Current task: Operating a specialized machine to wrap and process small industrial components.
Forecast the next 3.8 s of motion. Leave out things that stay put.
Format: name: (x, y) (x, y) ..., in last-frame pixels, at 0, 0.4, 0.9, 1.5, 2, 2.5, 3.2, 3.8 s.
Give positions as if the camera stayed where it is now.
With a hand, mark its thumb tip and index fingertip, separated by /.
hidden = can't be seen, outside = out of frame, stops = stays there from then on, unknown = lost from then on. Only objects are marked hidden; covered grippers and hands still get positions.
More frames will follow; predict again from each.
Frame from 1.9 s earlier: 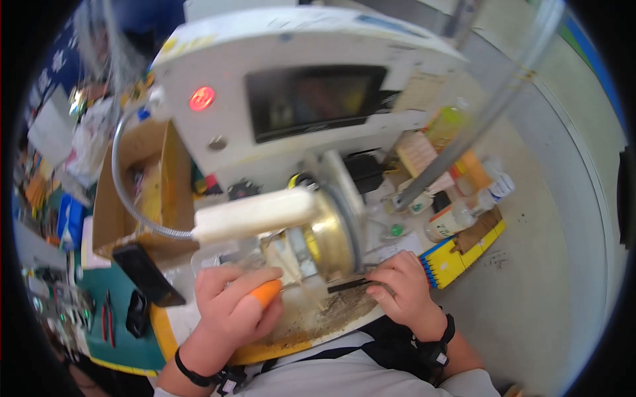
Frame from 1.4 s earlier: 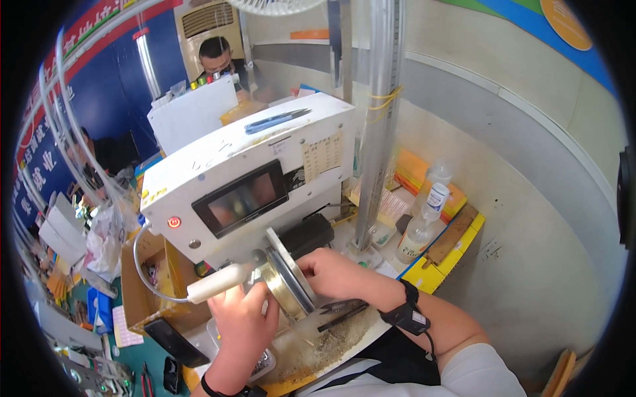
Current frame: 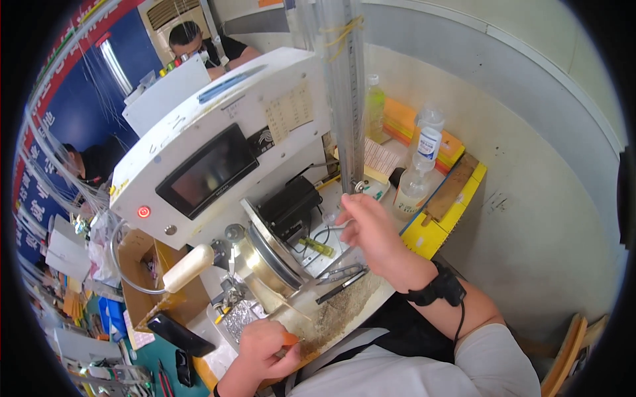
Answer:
left hand: (297, 347)/(293, 345) (239, 333)/(236, 335) (144, 341)/(150, 344) (270, 344)/(268, 347) (325, 352)/(318, 353) (328, 352)/(331, 349) (356, 337)/(359, 335) (425, 275)/(435, 245)
right hand: (350, 197)/(347, 202) (403, 166)/(404, 169) outside (323, 335)/(321, 327) (334, 346)/(332, 343) (348, 339)/(346, 336) (374, 334)/(372, 332) (462, 243)/(457, 246)

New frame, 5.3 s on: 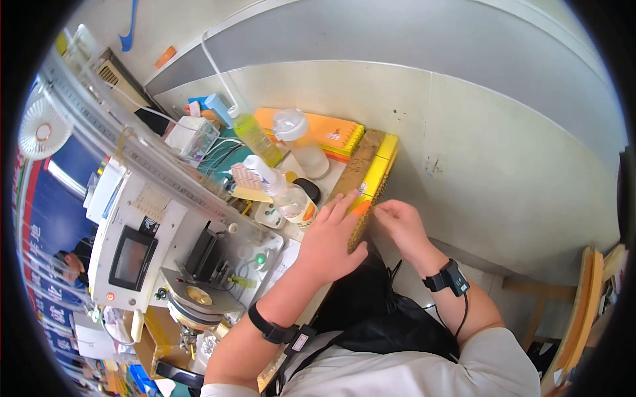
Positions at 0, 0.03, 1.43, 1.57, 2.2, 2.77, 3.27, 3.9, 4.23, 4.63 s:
left hand: (358, 243)/(359, 204) (357, 244)/(358, 204) (269, 314)/(267, 298) (270, 315)/(269, 296) (258, 336)/(262, 328) outside outside (357, 394)/(356, 390) (356, 379)/(371, 354) (364, 340)/(364, 329)
right hand: (375, 211)/(373, 212) (378, 212)/(376, 212) outside/(260, 392) outside/(257, 387) (273, 394)/(262, 378) (246, 395)/(228, 396) (233, 379)/(218, 389) outside/(232, 393) outside/(247, 388) outside/(248, 395)

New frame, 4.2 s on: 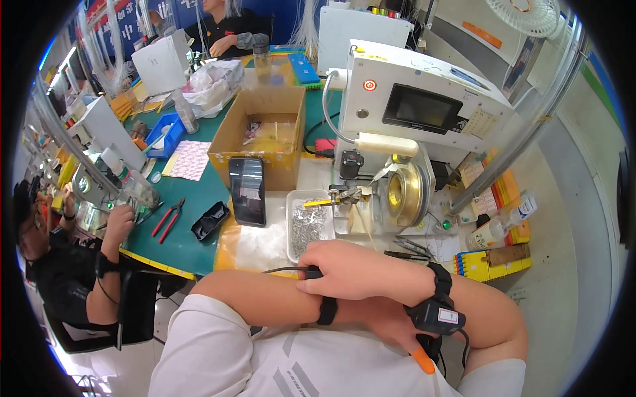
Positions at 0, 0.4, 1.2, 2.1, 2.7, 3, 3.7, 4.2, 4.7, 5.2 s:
left hand: (410, 357)/(433, 350) (405, 337)/(410, 330) (413, 317)/(413, 313) (409, 310)/(409, 305) (402, 302)/(403, 297) (404, 311)/(406, 307) unknown
right hand: (305, 292)/(310, 278) (287, 283)/(296, 281) (234, 298)/(236, 300) (195, 293)/(208, 292) (234, 330)/(209, 274) (322, 290)/(319, 245) (319, 313)/(308, 288) (325, 316)/(304, 303) (318, 322)/(297, 312) (451, 201)/(451, 205)

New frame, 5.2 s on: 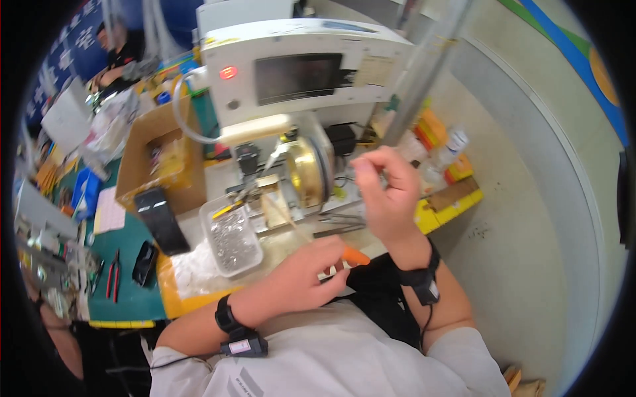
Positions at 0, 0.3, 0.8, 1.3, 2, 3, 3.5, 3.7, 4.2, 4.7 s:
left hand: (345, 277)/(362, 265) (363, 292)/(391, 271) (391, 294)/(397, 279) (365, 285)/(370, 280) (370, 292)/(389, 274) (402, 291)/(410, 252) (404, 309)/(426, 287) (400, 309)/(427, 296) (415, 305)/(437, 296) (415, 304)/(437, 295)
right hand: (358, 166)/(360, 170) (341, 169)/(346, 176) (328, 170)/(337, 179) (338, 172)/(337, 190) (269, 308)/(281, 304) (316, 335)/(327, 327) (273, 272)/(283, 269) (297, 200)/(299, 216) (388, 128)/(383, 147) (391, 121)/(387, 143)

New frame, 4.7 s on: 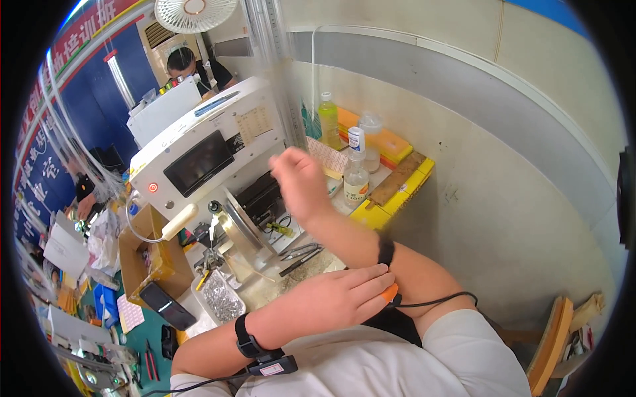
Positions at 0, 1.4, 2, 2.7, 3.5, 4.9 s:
left hand: (368, 302)/(384, 287) (295, 291)/(304, 278) (329, 300)/(335, 289) (346, 295)/(351, 277) (321, 255)/(320, 234) (234, 308)/(236, 302)
right hand: (270, 162)/(277, 180) (205, 321)/(222, 321) (207, 383)/(224, 371) (210, 354)/(220, 347) (261, 348)/(231, 349) (298, 274)/(301, 275)

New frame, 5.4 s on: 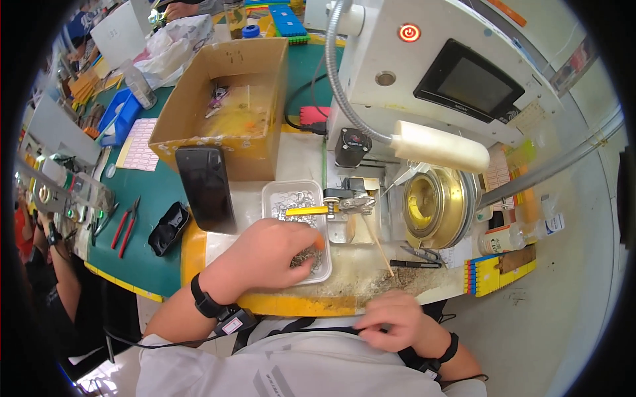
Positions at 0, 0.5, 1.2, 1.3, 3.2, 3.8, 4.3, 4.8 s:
left hand: (310, 258)/(313, 248) (310, 261)/(312, 255) (316, 263)/(317, 259) (316, 263)/(318, 259) (333, 209)/(340, 180) (321, 220)/(347, 200) (324, 219)/(341, 188) (314, 218)/(319, 180)
right hand: (366, 323)/(364, 321) (345, 285)/(335, 280) (328, 269)/(333, 259) (329, 268)/(334, 259) (370, 203)/(369, 206) (368, 201)/(368, 204) (360, 241)/(359, 237) (467, 258)/(465, 256)

